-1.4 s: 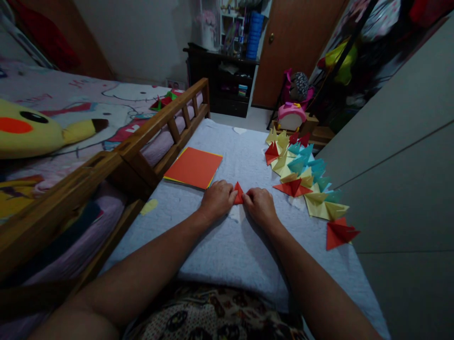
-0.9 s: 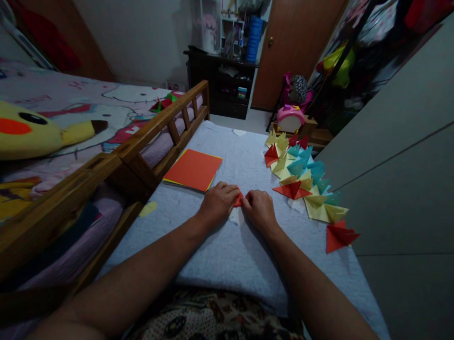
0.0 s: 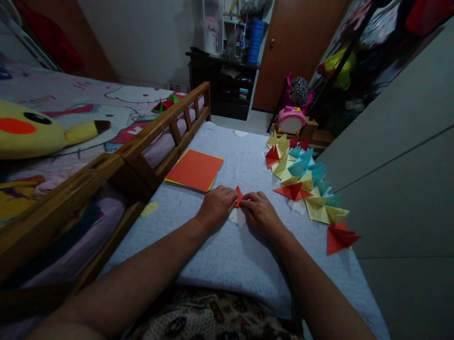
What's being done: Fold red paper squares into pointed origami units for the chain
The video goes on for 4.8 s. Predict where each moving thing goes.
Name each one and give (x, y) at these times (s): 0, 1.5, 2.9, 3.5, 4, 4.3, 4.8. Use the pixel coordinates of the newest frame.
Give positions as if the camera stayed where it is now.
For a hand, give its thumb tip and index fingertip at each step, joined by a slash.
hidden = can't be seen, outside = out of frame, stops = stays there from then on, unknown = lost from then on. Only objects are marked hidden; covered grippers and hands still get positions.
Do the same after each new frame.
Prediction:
right hand: (242, 206)/(236, 208) (251, 200)/(246, 192) (246, 202)/(245, 194) (249, 206)/(245, 203) (249, 204)/(247, 203) (248, 203)/(246, 199) (248, 199)/(247, 201)

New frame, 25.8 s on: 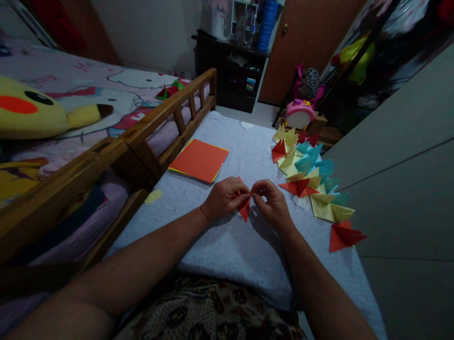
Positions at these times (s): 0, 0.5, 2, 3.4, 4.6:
left hand: (249, 195)/(249, 197) (249, 192)/(249, 196) (249, 189)/(249, 191) (246, 191)/(247, 192) (245, 176)/(248, 180)
right hand: (254, 195)/(253, 192) (251, 194)/(251, 187) (260, 188)/(257, 181) (251, 194)/(250, 198) (252, 194)/(249, 197)

